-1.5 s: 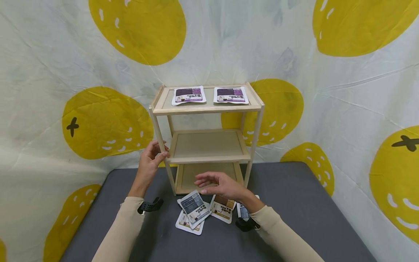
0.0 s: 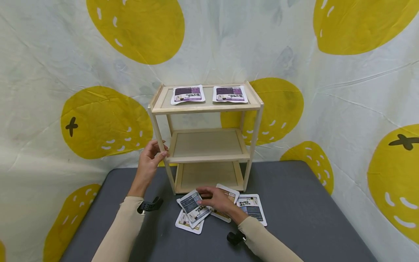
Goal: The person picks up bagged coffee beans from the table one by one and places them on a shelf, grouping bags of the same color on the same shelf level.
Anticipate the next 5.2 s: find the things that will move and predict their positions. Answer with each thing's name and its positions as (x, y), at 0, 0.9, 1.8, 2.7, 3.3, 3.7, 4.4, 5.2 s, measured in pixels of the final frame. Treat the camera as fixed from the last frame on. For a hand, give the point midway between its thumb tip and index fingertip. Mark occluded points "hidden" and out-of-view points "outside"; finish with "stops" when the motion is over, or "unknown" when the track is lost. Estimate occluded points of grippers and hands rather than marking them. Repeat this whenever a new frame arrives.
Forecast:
blue and white coffee bag: (194, 207) (194, 209) (194, 211) (198, 211) (199, 207) (200, 202) (204, 192) (210, 169)
right hand: (201, 197) (199, 204) (199, 205) (204, 205) (207, 200) (208, 196) (212, 184) (220, 162)

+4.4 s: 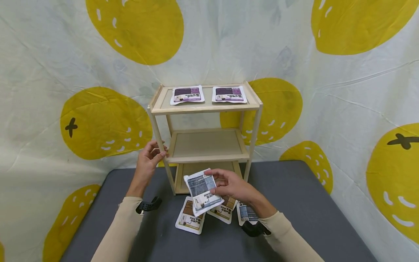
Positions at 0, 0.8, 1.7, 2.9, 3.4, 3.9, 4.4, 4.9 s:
blue and white coffee bag: (204, 191) (210, 169) (213, 148) (218, 141) stops
right hand: (211, 184) (219, 162) (224, 143) (229, 137) (233, 136) (230, 138) (230, 155) (232, 173)

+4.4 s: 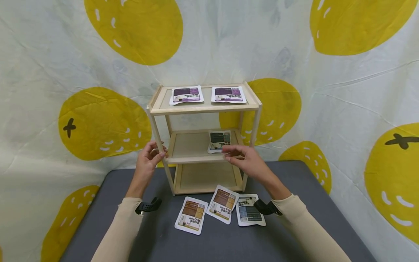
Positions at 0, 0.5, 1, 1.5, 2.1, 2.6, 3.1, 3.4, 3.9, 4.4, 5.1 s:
right hand: (229, 155) (232, 173) (239, 185) (245, 193) (250, 198) (249, 203) (253, 204) (258, 204) (258, 203) (260, 208) (260, 201)

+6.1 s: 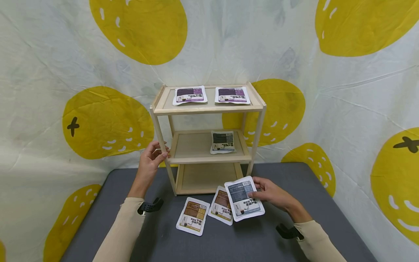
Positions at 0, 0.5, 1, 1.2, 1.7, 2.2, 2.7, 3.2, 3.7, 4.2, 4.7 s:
blue and white coffee bag: (244, 199) (238, 192) (232, 188) (230, 186) (226, 183) (217, 176) (210, 165) (205, 159) (202, 153) (197, 147) (195, 143)
right hand: (251, 191) (245, 184) (240, 181) (240, 177) (236, 174) (229, 173) (223, 164) (218, 157) (214, 150) (209, 144) (205, 139)

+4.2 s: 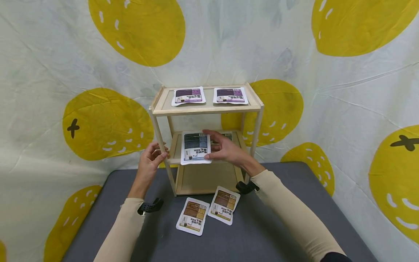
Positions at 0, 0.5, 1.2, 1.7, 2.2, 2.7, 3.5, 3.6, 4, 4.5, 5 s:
right hand: (208, 144) (204, 139) (202, 138) (205, 137) (207, 141) (214, 150) (220, 175) (222, 177) (229, 188) (232, 193) (235, 196)

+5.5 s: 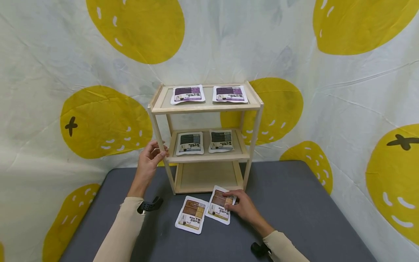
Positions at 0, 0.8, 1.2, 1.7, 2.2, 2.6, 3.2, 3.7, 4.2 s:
brown and white coffee bag: (221, 205) (221, 204) (220, 204) (221, 200) (220, 193) (219, 189) (218, 184) (217, 179) (216, 177)
right hand: (228, 202) (227, 202) (226, 202) (226, 197) (226, 190) (226, 186) (226, 180) (225, 176) (225, 171)

